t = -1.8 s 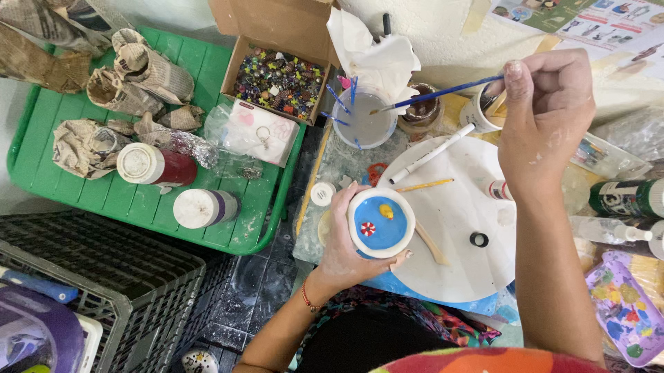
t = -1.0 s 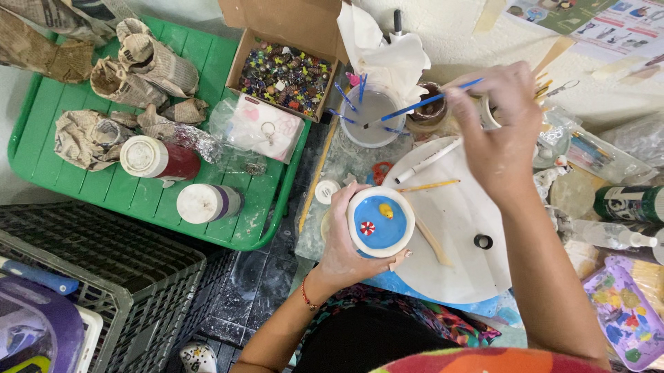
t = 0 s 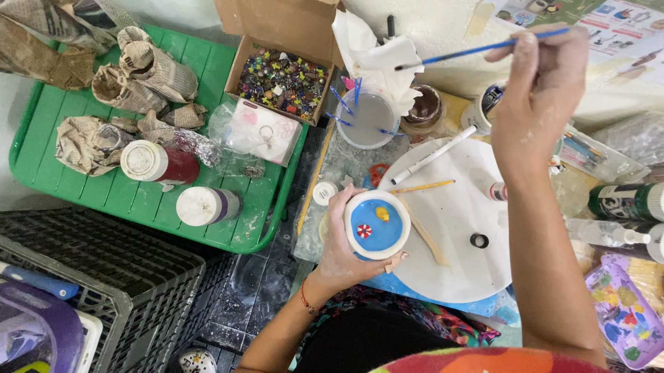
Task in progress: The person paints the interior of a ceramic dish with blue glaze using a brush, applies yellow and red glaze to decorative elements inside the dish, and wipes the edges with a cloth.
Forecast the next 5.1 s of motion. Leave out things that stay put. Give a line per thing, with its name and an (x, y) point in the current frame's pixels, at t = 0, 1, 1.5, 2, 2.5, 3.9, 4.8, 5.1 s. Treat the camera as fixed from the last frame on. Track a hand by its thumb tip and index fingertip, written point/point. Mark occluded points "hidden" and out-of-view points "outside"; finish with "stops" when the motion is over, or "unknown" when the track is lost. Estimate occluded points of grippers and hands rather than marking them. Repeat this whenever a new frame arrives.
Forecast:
white ceramic dish with blue interior: (377, 225) (384, 231) (387, 266) (388, 298) (415, 296) (441, 269) (498, 308) (502, 316)
blue-handled paintbrush: (482, 49) (639, 230) (592, 215) (580, 199) (557, 189) (539, 285) (608, 360) outside
left hand: (404, 256)/(350, 186) (412, 267)/(358, 192) (415, 289)/(346, 223) (412, 327)/(353, 259) (436, 329)/(401, 258) (451, 298)/(428, 236) (503, 372)/(483, 247) (502, 372)/(507, 274)
right hand: (523, 35)/(519, 45) outside (602, 229)/(606, 225) (593, 195)/(602, 193) (577, 187)/(584, 187) (585, 292)/(573, 287) outside/(660, 372) outside

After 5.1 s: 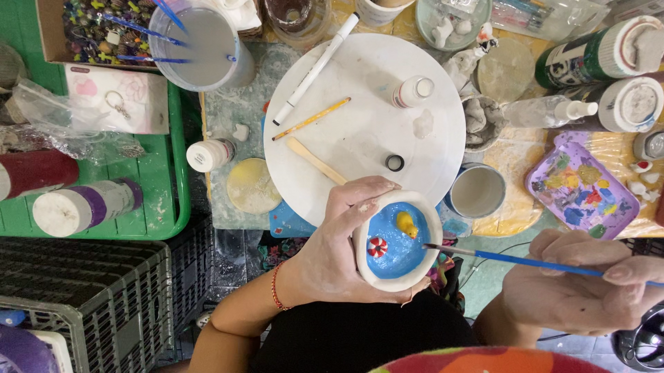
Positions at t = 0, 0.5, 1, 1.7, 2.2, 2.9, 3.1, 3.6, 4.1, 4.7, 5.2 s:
blue-handled paintbrush: (545, 265) (509, 297) (511, 299) (540, 286) (546, 285) (541, 287) (537, 293) (519, 296) (554, 287) (536, 285) (538, 287)
left hand: (418, 291)/(372, 198) (421, 283)/(386, 225) (423, 282)/(383, 224) (429, 288)/(354, 206) (431, 290)/(359, 207) (429, 286)/(360, 209) (427, 288)/(371, 213) (424, 281)/(374, 221) (421, 271)/(357, 234) (421, 271)/(374, 232) (394, 283)/(394, 289)
right hand: (637, 292)/(600, 262) (558, 331)/(582, 313) (574, 346)/(582, 320) (625, 326)/(602, 288) (636, 325)/(611, 289) (627, 333)/(606, 292) (616, 335)/(607, 292) (594, 352)/(568, 303) (652, 320)/(608, 289) (614, 322)/(603, 286) (601, 327)/(588, 282)

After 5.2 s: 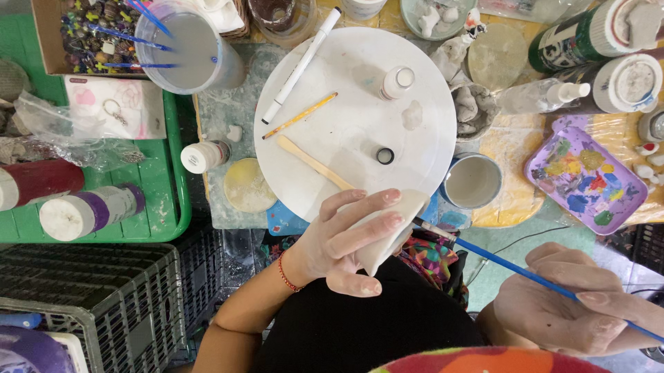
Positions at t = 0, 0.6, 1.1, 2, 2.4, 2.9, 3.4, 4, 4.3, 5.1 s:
white ceramic dish with blue interior: (390, 230) (396, 233) (400, 240) (352, 210) (331, 193) (350, 189) (346, 195) (377, 220) (391, 227) (390, 224)
blue-handled paintbrush: (539, 280) (539, 260) (552, 202) (546, 199) (448, 189) (440, 188) (485, 174) (508, 255) (492, 283) (517, 291)
left hand: (386, 279)/(378, 284) (390, 271)/(382, 281) (408, 267)/(373, 269) (385, 256)/(298, 163) (368, 219)/(278, 152) (380, 218)/(311, 149) (379, 230)/(303, 160) (413, 259)/(326, 202) (422, 267)/(347, 225) (419, 266)/(346, 231)
right hand: (605, 321)/(594, 274) (589, 255)/(618, 257) (632, 187)/(595, 189) (608, 225)/(589, 212) (469, 201)/(478, 189) (460, 192)/(466, 184) (548, 169)/(527, 179) (591, 258)/(573, 253) (563, 316)/(555, 284) (589, 336)/(573, 289)

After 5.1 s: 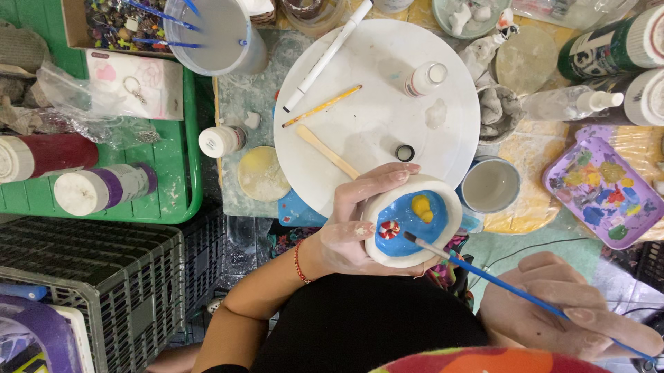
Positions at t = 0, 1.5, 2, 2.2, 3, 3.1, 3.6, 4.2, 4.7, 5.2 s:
white ceramic dish with blue interior: (412, 222) (413, 217) (414, 213) (415, 213) (413, 212) (413, 211) (413, 212) (384, 205) (313, 203) (278, 193)
blue-handled paintbrush: (529, 298) (518, 292) (509, 303) (504, 299) (484, 289) (481, 293) (502, 297) (522, 223) (308, 45) hidden
left hand: (435, 267)/(373, 225) (432, 257)/(392, 228) (435, 249)/(397, 231) (436, 246)/(399, 233) (431, 257)/(381, 202) (438, 253)/(380, 205) (433, 257)/(378, 206) (420, 236)/(341, 192) (351, 249)/(261, 167) (279, 232)/(262, 157)
right hand: (602, 349)/(588, 301) (596, 333)/(591, 301) (583, 351)/(528, 307) (575, 349)/(524, 299) (567, 338)/(575, 312) (569, 346)/(593, 320) (569, 329)/(566, 307) (595, 222)/(563, 229) (342, 40)/(347, 37) outside

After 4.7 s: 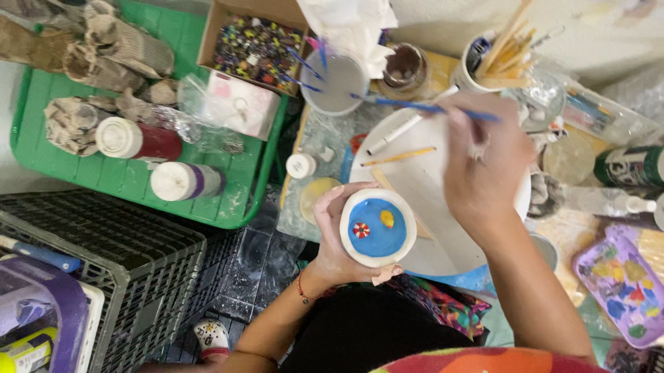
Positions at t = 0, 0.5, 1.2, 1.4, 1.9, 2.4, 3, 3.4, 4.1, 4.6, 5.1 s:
white ceramic dish with blue interior: (378, 227) (346, 213) (384, 223) (393, 221) (409, 236) (423, 240) (438, 249) (442, 252) (444, 253) (443, 253) (432, 247)
small crumpled white tissue: (552, 139) (552, 139) (552, 139) (552, 139) (565, 141) (604, 220) (496, 260) (483, 257) (507, 262) (521, 273) (571, 289)
left hand: (401, 274)/(344, 188) (348, 246)/(332, 181) (356, 229)/(386, 186) (361, 222)/(388, 200) (383, 237)/(413, 198) (402, 244)/(425, 203) (426, 268)/(443, 207) (432, 274)/(450, 208) (432, 275)/(450, 209) (429, 276)/(447, 210) (410, 260)/(439, 207)
right hand: (454, 109)/(456, 108) (415, 48)/(420, 36) (627, 79)/(634, 67) (613, 134)/(622, 125) (553, 145)/(569, 136) (571, 226)/(600, 210) (477, 275)/(472, 233) (472, 268)/(465, 235) (485, 272)/(486, 237) (478, 269)/(496, 253) (558, 299)/(562, 288)

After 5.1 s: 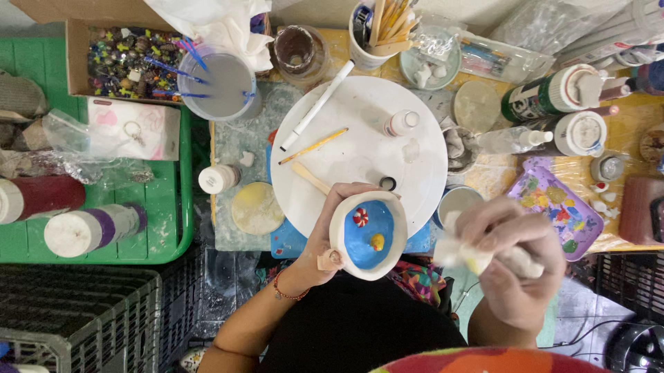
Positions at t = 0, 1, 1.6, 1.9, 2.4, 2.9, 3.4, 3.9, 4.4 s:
white ceramic dish with blue interior: (368, 234) (375, 250) (375, 248) (375, 249) (358, 241) (355, 230) (357, 232) (353, 230) (328, 224)
small crumpled white tissue: (482, 259) (414, 267) (409, 268) (408, 268) (491, 121) (443, 230) (390, 244) (472, 109) (457, 105)
left hand: (342, 256)/(373, 189) (360, 282)/(388, 201) (363, 287)/(385, 201) (363, 287)/(385, 203) (302, 242)/(375, 196) (324, 254)/(360, 186) (342, 264)/(367, 187) (321, 238)/(357, 186) (285, 232)/(331, 182)
right hand: (489, 259)/(492, 246) (384, 264)/(407, 249) (386, 270)/(402, 250) (392, 270)/(403, 250) (494, 125)/(501, 109) (418, 226)/(446, 201) (373, 240)/(389, 223) (469, 119)/(503, 90) (259, 112)/(252, 82)

